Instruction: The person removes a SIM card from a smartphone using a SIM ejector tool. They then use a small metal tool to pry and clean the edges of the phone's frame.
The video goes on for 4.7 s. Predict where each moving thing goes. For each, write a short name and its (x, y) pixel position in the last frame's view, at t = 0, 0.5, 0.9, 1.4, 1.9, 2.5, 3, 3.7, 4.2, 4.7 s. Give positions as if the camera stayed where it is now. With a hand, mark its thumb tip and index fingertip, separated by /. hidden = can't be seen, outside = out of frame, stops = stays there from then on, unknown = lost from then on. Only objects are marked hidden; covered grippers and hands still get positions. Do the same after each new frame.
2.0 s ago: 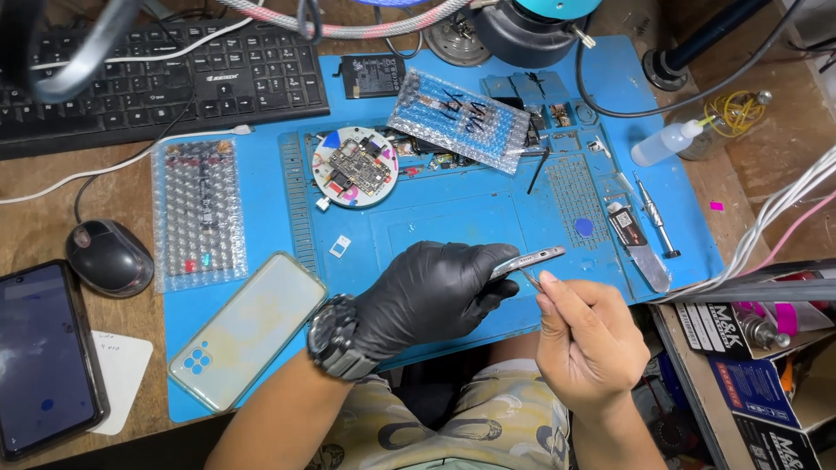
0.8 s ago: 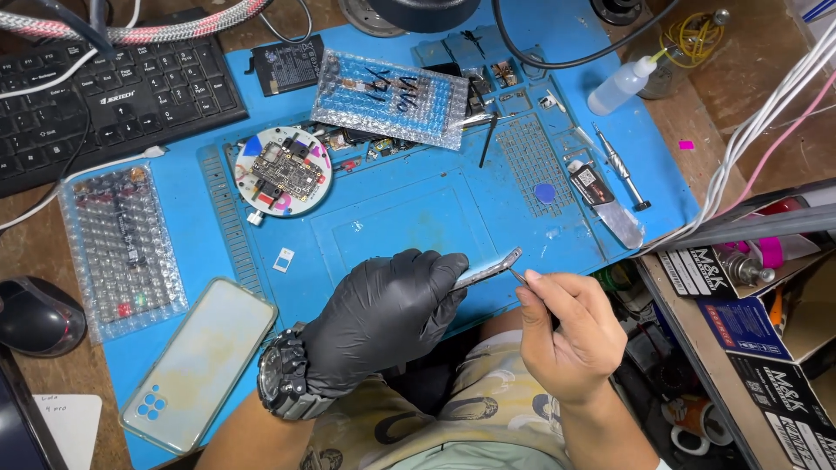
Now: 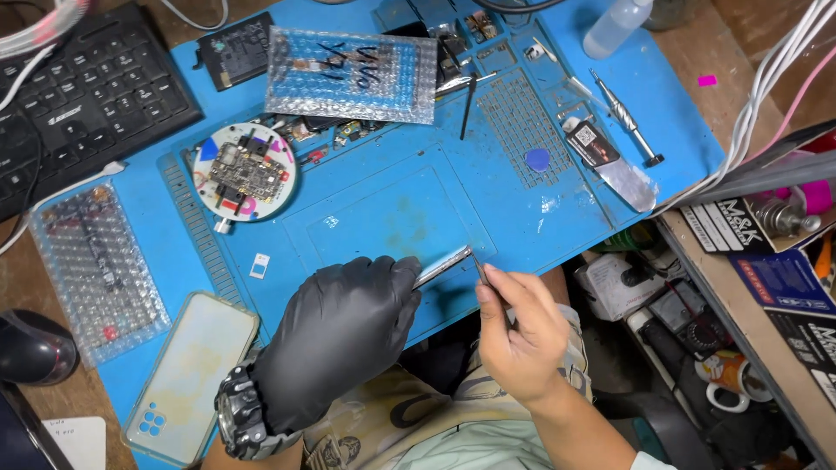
thin metal pry tool: (487, 281) (497, 288) (497, 281) (491, 277) (494, 284) (499, 296) (492, 286) (490, 280) (489, 277) (493, 291)
left hand: (413, 290)/(395, 292) (411, 298)/(409, 278) (411, 296)/(408, 270) (410, 292)/(406, 268) (412, 295)/(407, 275) (415, 298)/(411, 279) (415, 300)/(411, 277) (414, 296)/(407, 272) (414, 290)/(404, 276) (415, 289)/(400, 282)
right hand: (484, 288)/(489, 269) (481, 290)/(497, 275) (488, 283)/(504, 259) (493, 285)/(495, 269) (485, 287)/(500, 277) (483, 291)/(501, 283) (499, 301)/(496, 279) (494, 294)/(493, 276) (486, 289)/(496, 275) (477, 293)/(504, 267)

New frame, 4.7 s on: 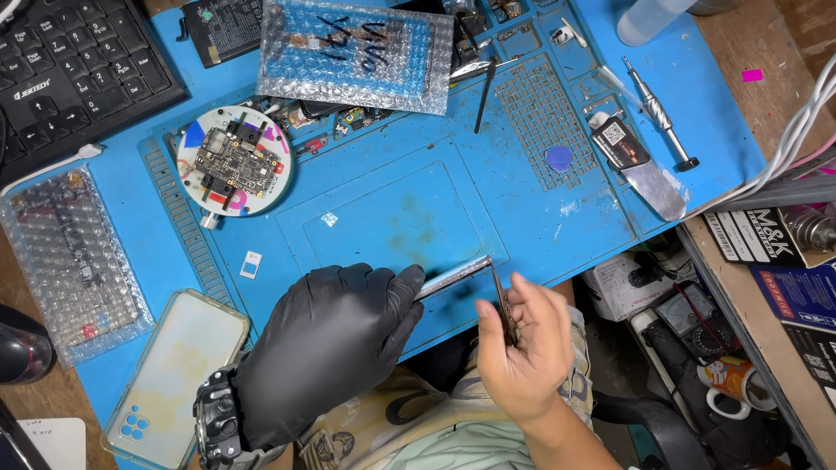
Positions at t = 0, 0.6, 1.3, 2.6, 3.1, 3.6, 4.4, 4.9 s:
thin metal pry tool: (503, 304) (506, 299) (502, 290) (505, 281) hidden hidden hidden (493, 277)
left hand: (418, 302)/(402, 294) (416, 302)/(393, 300) (415, 302)/(396, 295) (415, 312)/(412, 290) (414, 300)/(427, 275) (410, 315)/(417, 287) (410, 309)/(398, 301) (413, 308)/(397, 306)
right hand: (484, 304)/(516, 279) (492, 301)/(521, 277) (496, 297)/(503, 280) (510, 294)/(514, 287) unknown

